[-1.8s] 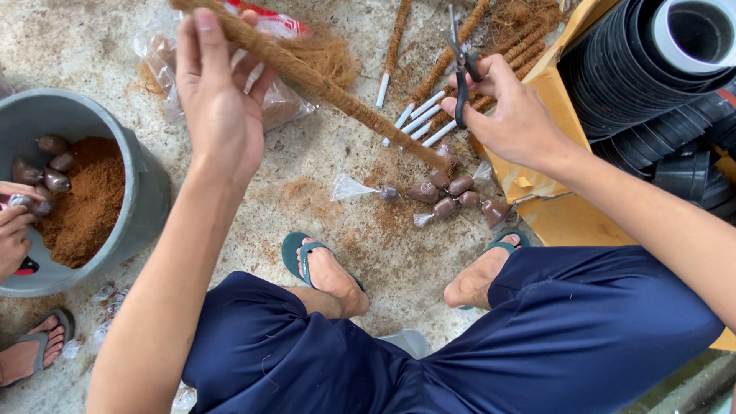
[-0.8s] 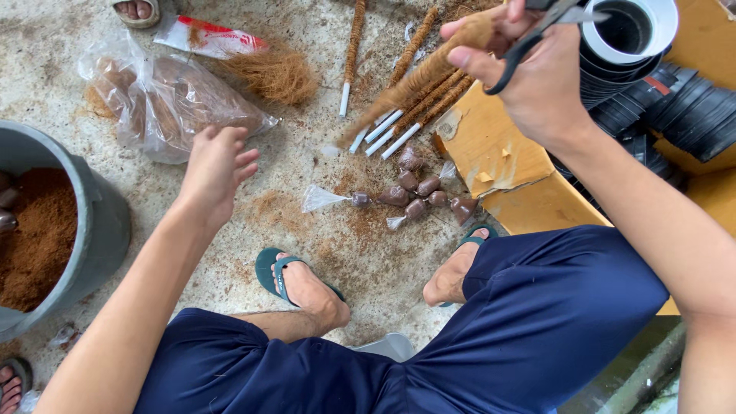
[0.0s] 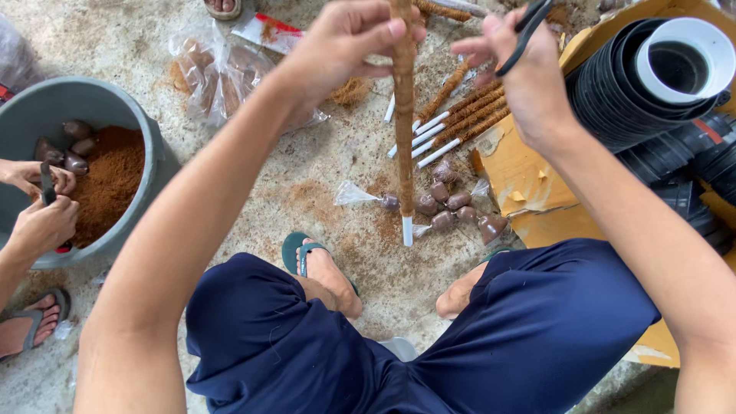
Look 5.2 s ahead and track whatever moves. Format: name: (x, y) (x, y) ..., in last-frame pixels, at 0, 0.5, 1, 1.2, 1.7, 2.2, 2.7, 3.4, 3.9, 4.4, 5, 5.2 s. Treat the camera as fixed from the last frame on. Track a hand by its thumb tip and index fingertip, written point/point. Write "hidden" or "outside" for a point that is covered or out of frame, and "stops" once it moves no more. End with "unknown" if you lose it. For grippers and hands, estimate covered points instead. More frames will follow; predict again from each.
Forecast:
coir-wrapped pole with white tip: (404, 98) (403, 103) (402, 109) (415, 121) (407, 136) (408, 141) (410, 143) (407, 142) (404, 139) (405, 145) (404, 151) (403, 151)
black-handled scissors: (529, 28) (484, 51) (472, 88) (467, 104) (441, 127) (430, 128) (431, 131) (431, 129) (431, 137) (432, 144) stops
right hand: (493, 22)/(495, 40) (444, 66)/(439, 83) (437, 107)/(456, 98) (441, 122)/(465, 98) (430, 137)/(465, 116) (423, 129)/(444, 124) (428, 139)/(440, 124) (424, 129)/(449, 120) (429, 151)/(441, 128) (423, 152)/(445, 134) (428, 163)/(440, 138) (424, 152)/(439, 134)

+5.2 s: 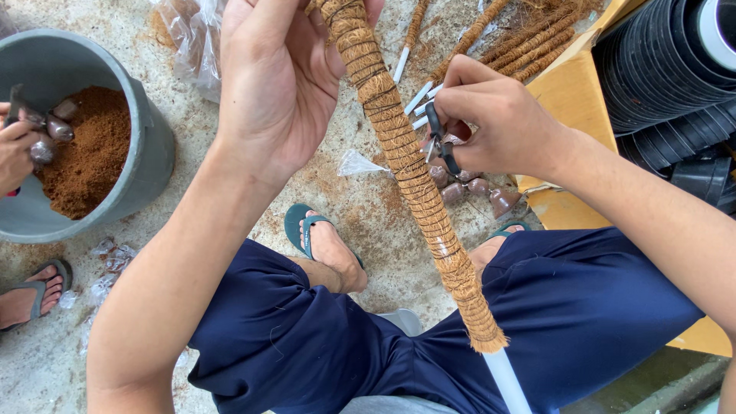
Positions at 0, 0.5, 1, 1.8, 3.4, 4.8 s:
coir-wrapped pole with white tip: (404, 155) (398, 155) (387, 143) (371, 137) (370, 142) hidden
black-handled scissors: (438, 139) (445, 130) (437, 130) (429, 143) (427, 146) (426, 149)
left hand: outside outside outside outside/(330, 5) outside unknown
right hand: (431, 143)/(450, 123) (448, 126)/(465, 109) (455, 136)/(477, 111) (465, 128)/(467, 114) (451, 138)/(454, 121) (451, 146)/(458, 129)

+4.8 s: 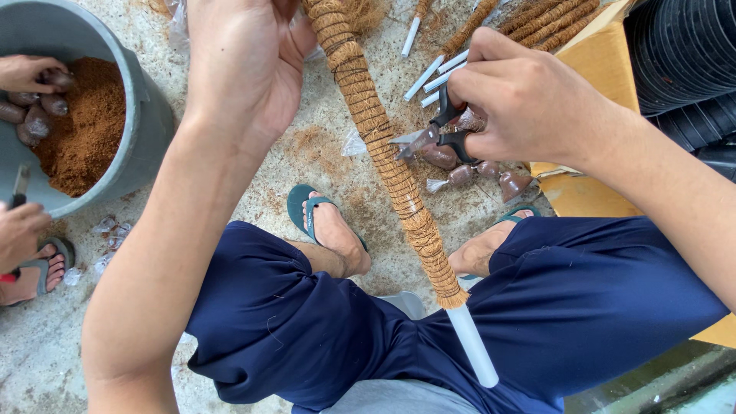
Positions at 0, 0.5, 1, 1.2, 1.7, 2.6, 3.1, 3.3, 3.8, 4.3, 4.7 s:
coir-wrapped pole with white tip: hidden hidden (379, 126) (378, 126) (380, 134) (380, 133) (385, 136) (381, 136) (383, 134) (390, 115) (420, 117)
black-handled scissors: (437, 131) (440, 116) (445, 107) (441, 95) (432, 107) (433, 104) (424, 104) (426, 104) (427, 99) (434, 73) (474, 53)
right hand: (463, 128)/(472, 109) (463, 121)/(474, 98) (471, 101)/(481, 90) (437, 130)/(473, 100) (429, 130)/(466, 106) (439, 112)/(467, 95) (410, 132)/(449, 105) (410, 130)/(455, 106) (413, 122)/(457, 99) (404, 132)/(410, 140) (437, 110)/(424, 123)

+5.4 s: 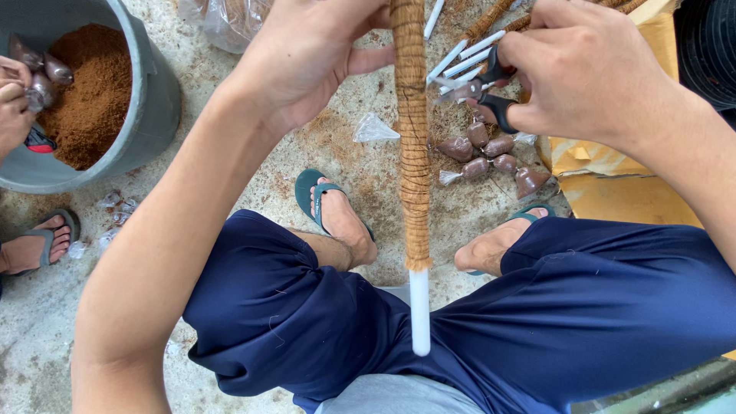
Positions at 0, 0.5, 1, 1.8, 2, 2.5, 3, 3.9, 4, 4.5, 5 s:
coir-wrapped pole with white tip: (413, 115) (416, 132) (414, 132) (410, 123) (408, 119) (405, 118) (399, 107) (378, 101) (380, 93) (383, 99) (390, 104)
black-handled scissors: (481, 89) (476, 119) (468, 125) (471, 124) (472, 129) (474, 121) (467, 149) (458, 151) (459, 149) (454, 143) (455, 151)
left hand: outside outside outside outside outside outside/(393, 4) outside outside outside outside outside
right hand: (519, 94)/(524, 72) (516, 112)/(519, 87) (519, 101)/(536, 90) (516, 116)/(526, 91) (516, 117)/(533, 100) (518, 116)/(522, 86) (507, 136)/(504, 103) (502, 146)/(499, 115) (501, 148)/(495, 116) (498, 141)/(500, 108) (479, 150)/(492, 119)

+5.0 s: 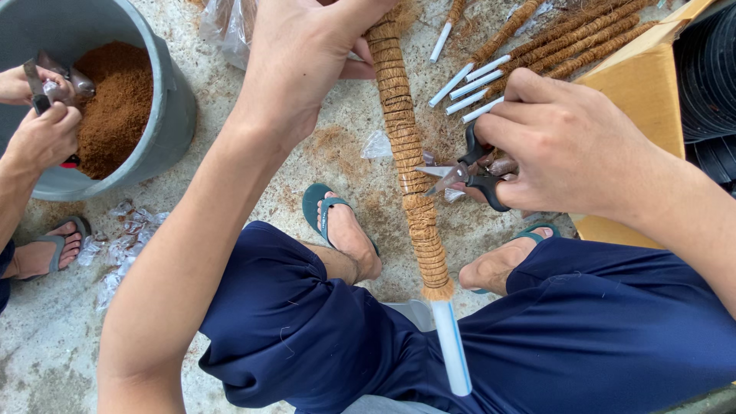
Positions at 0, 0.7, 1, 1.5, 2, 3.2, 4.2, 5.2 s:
coir-wrapped pole with white tip: (401, 127) (396, 119) (397, 126) (394, 131) (393, 132) (393, 136) (396, 134) (334, 81)
black-handled scissors: (463, 171) (468, 152) (469, 162) (468, 156) (466, 157) (459, 165) (456, 164) (384, 128)
left hand: outside/(386, 18) outside/(394, 19) outside/(389, 9) outside/(384, 9) outside/(381, 12) outside/(385, 19) outside/(390, 20) outside/(321, 25)
right hand: (487, 172)/(500, 143) (501, 139)/(516, 130) (509, 150)/(517, 134) (485, 130)/(531, 131) (504, 141)/(522, 140) (503, 145)/(513, 135) (500, 145)/(513, 133) (366, 176)/(407, 159)

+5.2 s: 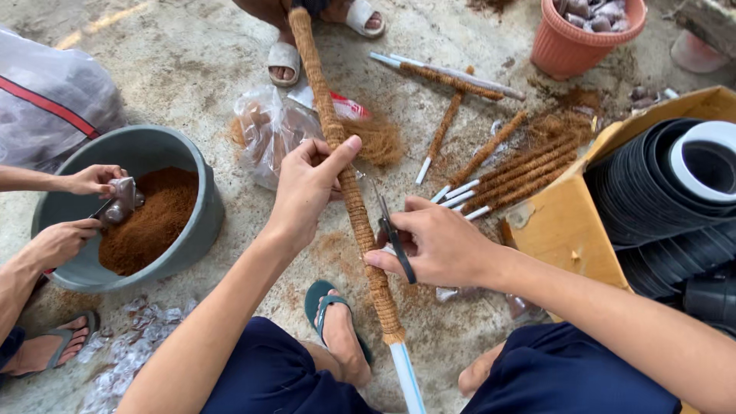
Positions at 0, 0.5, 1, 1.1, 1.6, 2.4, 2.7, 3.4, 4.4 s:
coir-wrapped pole with white tip: (353, 198) (404, 199) (400, 205) (384, 197) (360, 193) (364, 189) (365, 190) stops
black-handled scissors: (390, 230) (439, 185) (459, 179) (455, 184) (429, 235) (426, 229) (431, 225) (433, 222) (443, 211)
left hand: (356, 144)/(345, 162) (386, 138)/(410, 151) (381, 157)/(400, 162) (364, 150)/(385, 152) (335, 142)/(346, 151) (340, 139)/(352, 146) (343, 139)/(353, 148) (344, 133)/(357, 136) (346, 136)/(357, 141)
right hand: (376, 266)/(408, 253) (410, 222)/(422, 233) (423, 216)/(430, 220) (426, 229)/(439, 222) (463, 232)/(468, 224) (455, 226)/(465, 218) (466, 219)/(475, 210) (465, 217)/(479, 210) (467, 205)/(481, 204)

